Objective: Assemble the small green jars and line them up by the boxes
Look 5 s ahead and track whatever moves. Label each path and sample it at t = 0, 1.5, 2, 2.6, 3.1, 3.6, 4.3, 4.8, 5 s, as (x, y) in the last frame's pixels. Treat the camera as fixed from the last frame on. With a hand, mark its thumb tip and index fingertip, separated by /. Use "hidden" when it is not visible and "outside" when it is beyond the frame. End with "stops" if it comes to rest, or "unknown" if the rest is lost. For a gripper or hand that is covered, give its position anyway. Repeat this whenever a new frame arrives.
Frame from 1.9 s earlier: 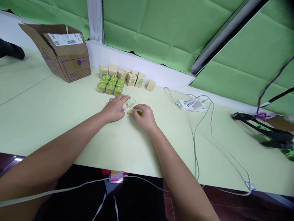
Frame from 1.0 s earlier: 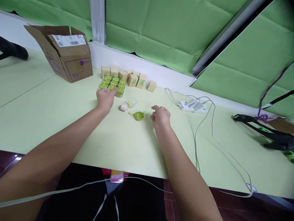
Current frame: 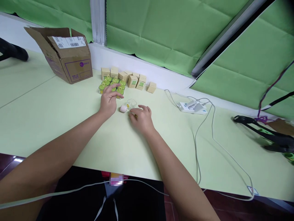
left hand: (117, 94)/(121, 98) (134, 114)/(138, 105) (132, 112)/(138, 103) (132, 115)/(139, 108) (132, 117)/(138, 113) (133, 117)/(139, 113) (135, 115)/(141, 109) stops
right hand: (132, 114)/(129, 113) (144, 104)/(143, 99) (138, 109)/(133, 107) (138, 110)/(134, 110) (138, 113)/(133, 115) (137, 112)/(133, 114) (135, 109)/(136, 110) stops

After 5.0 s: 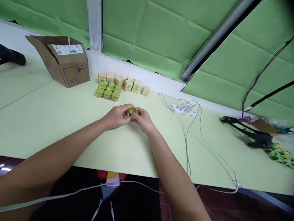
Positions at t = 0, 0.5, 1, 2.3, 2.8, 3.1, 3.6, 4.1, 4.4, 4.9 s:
green jar lid: (132, 112) (132, 112) (131, 111) (138, 112) (136, 112) (133, 114) (133, 111) stops
pale pink round insert: hidden hidden hidden (119, 111) (128, 109) stops
left hand: (130, 117)/(135, 110) (130, 117)/(135, 110) (131, 117)/(134, 109) (119, 114)/(122, 112) (132, 107)/(130, 106) (132, 108)/(131, 107) (131, 107)/(130, 107) (130, 109)/(130, 105) stops
right hand: (129, 111)/(131, 112) (129, 111)/(130, 112) (129, 112)/(129, 113) (137, 111)/(135, 111) (134, 110)/(134, 112) (133, 109)/(131, 110) (133, 106)/(131, 105) (133, 108)/(132, 104) stops

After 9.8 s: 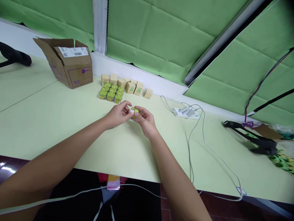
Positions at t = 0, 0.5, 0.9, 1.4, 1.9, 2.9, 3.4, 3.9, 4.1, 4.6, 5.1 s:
green jar lid: (136, 112) (141, 112) (142, 112) (141, 111) (134, 112) (137, 111) (134, 113) (132, 116) (131, 117) (131, 115) (133, 114)
pale pink round insert: (131, 112) (136, 111) (137, 111) (136, 110) (131, 113) (133, 114) hidden hidden hidden hidden hidden
small clear jar body: hidden hidden hidden (129, 111) (129, 113) (130, 117) (130, 118) (129, 119) (129, 119) (129, 119) (132, 118)
left hand: (135, 114)/(133, 108) (132, 111)/(130, 106) (131, 111)/(130, 107) (131, 116)/(131, 107) (134, 118)/(135, 109) (134, 122)/(133, 106) (134, 123)/(134, 109) (135, 122)/(134, 116) (135, 123)/(134, 116) (133, 119)/(134, 114) (138, 134)/(128, 134)
right hand: (135, 113)/(135, 108) (141, 111)/(140, 105) (142, 109)/(141, 106) (140, 108)/(142, 108) (134, 112)/(138, 112) (142, 108)/(140, 111) (137, 111)/(136, 112) (135, 114)/(134, 115) (134, 115)/(133, 115) (134, 115)/(132, 115) (135, 112)/(135, 112)

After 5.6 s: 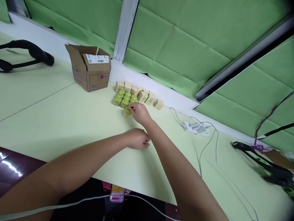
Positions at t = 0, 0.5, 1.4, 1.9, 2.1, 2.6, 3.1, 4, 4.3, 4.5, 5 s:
green jar lid: (128, 109) (127, 108) (127, 108) (127, 108) (127, 108) (127, 108) (127, 108) (126, 106) (126, 108) (128, 109) (141, 123)
small clear jar body: (127, 114) (126, 111) (126, 111) (126, 111) (126, 111) (126, 111) (126, 111) (126, 109) (125, 111) (127, 112) (139, 126)
left hand: (146, 146)/(142, 143) (147, 144)/(141, 141) (141, 131)/(136, 129) (141, 130)/(136, 129) (142, 131)/(136, 130) (142, 132)/(136, 130) (142, 131)/(136, 130) (131, 108)/(129, 100) (130, 111)/(127, 103) (131, 115)/(130, 107) (144, 130)/(145, 122)
right hand: (131, 108)/(128, 110) (135, 103)/(134, 103) (143, 125)/(140, 128) (142, 169)/(138, 175) (125, 205)/(121, 199) (114, 182)/(111, 172) (115, 182)/(111, 173) (169, 117)/(165, 116) (156, 120)/(154, 119) (152, 120)/(150, 119) (148, 122)/(146, 123)

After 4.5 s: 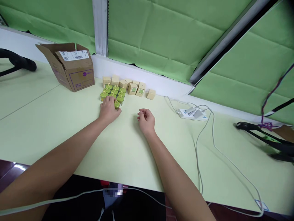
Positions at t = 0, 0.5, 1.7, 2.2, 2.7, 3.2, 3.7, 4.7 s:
green jar lid: (117, 104) (130, 116) (136, 114) (136, 114) hidden hidden hidden (137, 120)
small clear jar body: (117, 107) (128, 119) hidden hidden hidden hidden hidden hidden
left hand: (119, 109)/(117, 102) (133, 123)/(134, 114) (134, 119)/(132, 112) (133, 118)/(138, 113) (131, 120)/(138, 118) (131, 120)/(139, 120) (131, 121)/(140, 119) (134, 119)/(143, 115)
right hand: (140, 111)/(139, 111) (134, 113)/(133, 115) (136, 111)/(136, 110) (132, 114)/(131, 112) (131, 117)/(129, 115) (128, 118)/(127, 116) (129, 119)/(128, 118) (134, 117)/(133, 114)

